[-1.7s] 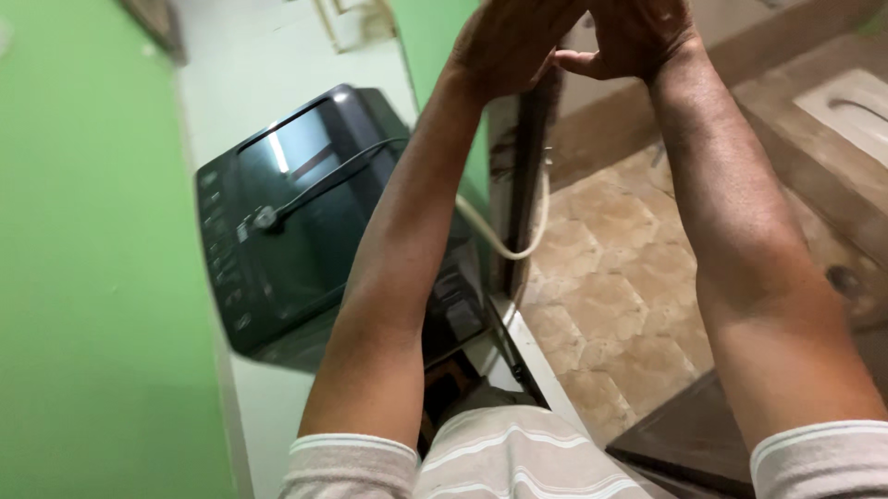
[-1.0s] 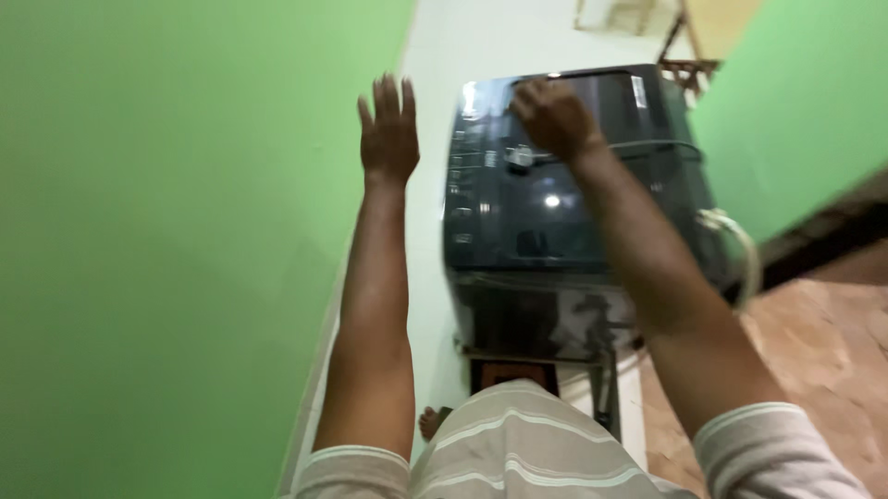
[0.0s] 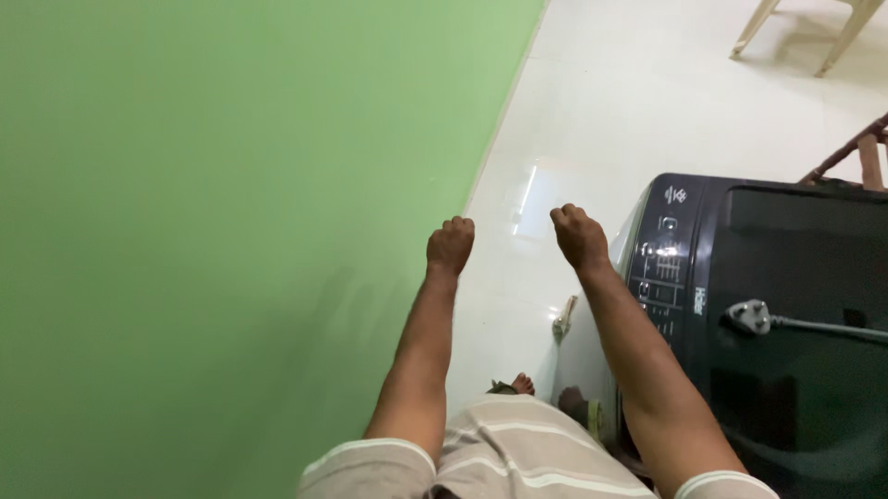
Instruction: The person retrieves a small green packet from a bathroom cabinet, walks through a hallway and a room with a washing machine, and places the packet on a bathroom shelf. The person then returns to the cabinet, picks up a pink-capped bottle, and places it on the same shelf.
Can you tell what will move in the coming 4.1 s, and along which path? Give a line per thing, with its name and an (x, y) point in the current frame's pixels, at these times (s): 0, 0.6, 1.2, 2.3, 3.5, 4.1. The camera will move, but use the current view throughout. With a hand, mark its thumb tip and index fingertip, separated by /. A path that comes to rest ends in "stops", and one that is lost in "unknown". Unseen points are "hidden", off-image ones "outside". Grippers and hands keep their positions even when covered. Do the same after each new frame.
left hand: (460, 228)/(460, 232) (473, 189)/(481, 162) (490, 100)/(505, 72) (550, 22)/(560, 6) outside outside
right hand: (559, 220)/(559, 221) (522, 208)/(547, 186) (545, 120)/(548, 81) (614, 25)/(611, 3) outside outside

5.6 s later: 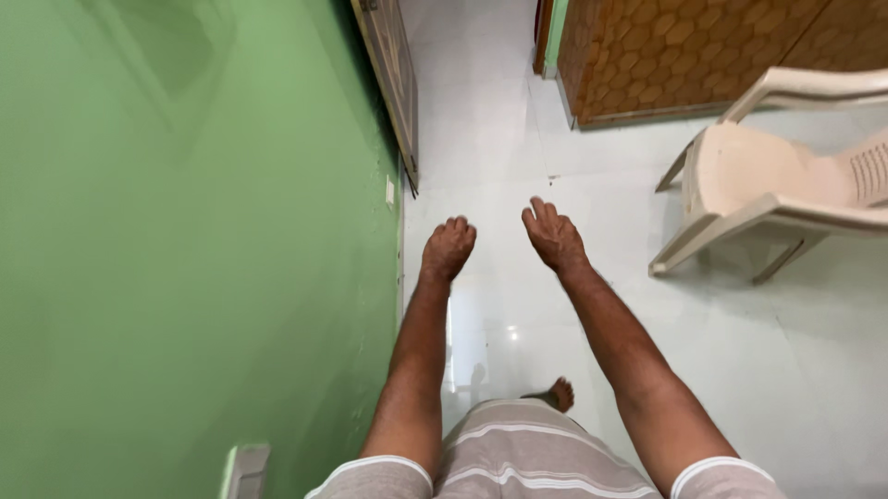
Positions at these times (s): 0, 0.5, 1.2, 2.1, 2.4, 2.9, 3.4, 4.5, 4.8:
left hand: (461, 238)/(464, 235) (512, 167)/(536, 127) (491, 124)/(493, 119) (432, 74)/(432, 77) (444, 51)/(445, 50) outside outside outside outside
right hand: (546, 227)/(535, 219) (585, 164)/(577, 128) (544, 116)/(538, 112) (487, 58)/(483, 58) (496, 32)/(493, 34) outside outside outside outside

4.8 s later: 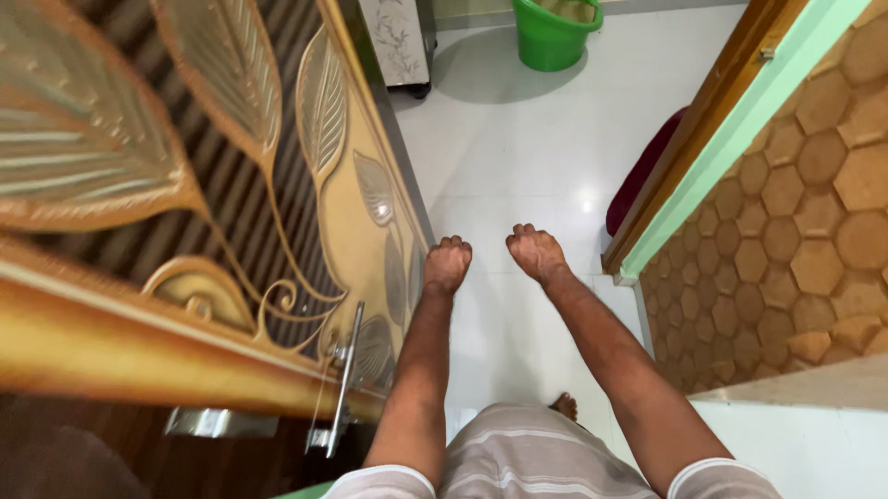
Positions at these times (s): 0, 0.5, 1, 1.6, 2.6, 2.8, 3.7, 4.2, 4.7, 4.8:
left hand: (456, 256)/(458, 254) (528, 177)/(552, 133) (533, 160)/(534, 159) (494, 88)/(506, 61) (530, 33)/(530, 36) (552, 25)/(552, 28) outside outside outside outside
right hand: (524, 247)/(523, 247) (575, 179)/(573, 126) (589, 143)/(580, 132) (547, 85)/(542, 62) (581, 9)/(578, 1) (603, 13)/(601, 11) outside outside outside outside

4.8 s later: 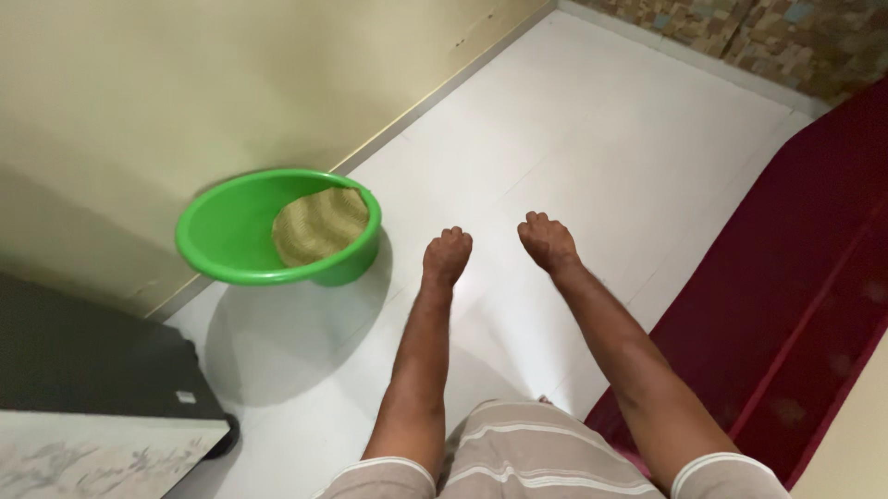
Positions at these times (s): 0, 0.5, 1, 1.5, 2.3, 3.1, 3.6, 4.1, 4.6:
left hand: (457, 243)/(460, 248) (509, 176)/(533, 140) (492, 139)/(492, 143) (473, 97)/(489, 71) (522, 41)/(549, 8) (565, 15)/outside outside outside outside
right hand: (540, 233)/(538, 239) (569, 180)/(561, 143) (559, 129)/(554, 128) (531, 116)/(525, 96) (628, 53)/(639, 0) (612, 27)/outside outside outside outside

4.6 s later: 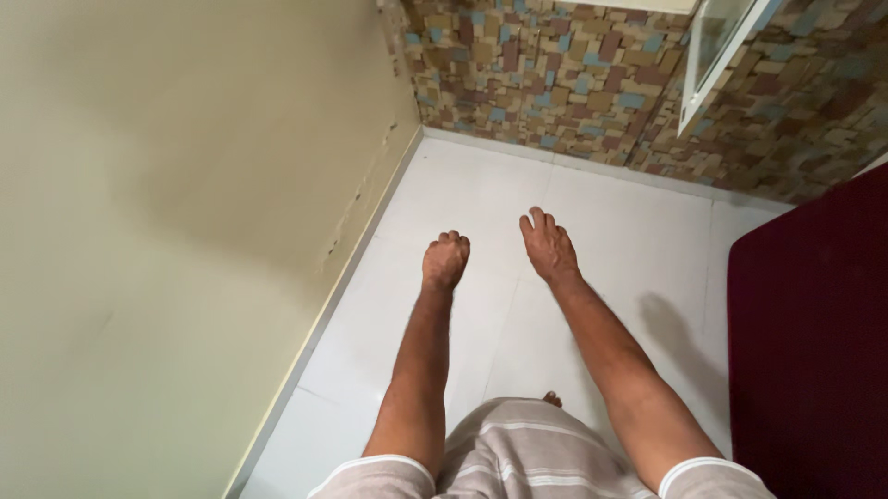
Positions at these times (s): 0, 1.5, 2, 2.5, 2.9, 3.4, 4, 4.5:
left hand: (456, 251)/(457, 247) (498, 111)/(500, 109) (499, 63)/(513, 37) (542, 21)/(543, 16) outside outside outside outside
right hand: (538, 239)/(527, 224) (543, 102)/(541, 99) (531, 55)/(528, 46) (579, 11)/outside outside outside outside outside

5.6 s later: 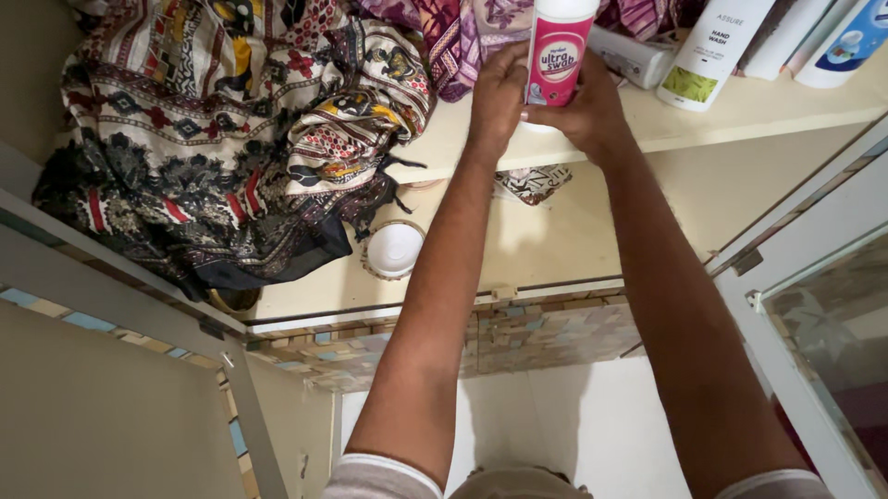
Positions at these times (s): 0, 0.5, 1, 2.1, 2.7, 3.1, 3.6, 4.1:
white bottle with pink label and cap: (558, 55) (556, 60) (550, 62) (540, 57) (548, 60) (558, 67) (566, 70) (573, 68)
left hand: (520, 69)/(530, 43) (530, 44)/(540, 37) (532, 45)/(541, 48) (505, 42)/(521, 46) (503, 40)/(509, 51) (525, 48)/(541, 52) (546, 54)/(553, 51) (554, 69)/(552, 56)
right hand: (524, 118)/(544, 52) (550, 95)/(545, 50) (541, 100)/(546, 48) (542, 104)/(556, 48) (532, 114)/(553, 47) (538, 112)/(553, 44) (585, 70)/(573, 36) (595, 74)/(578, 53)

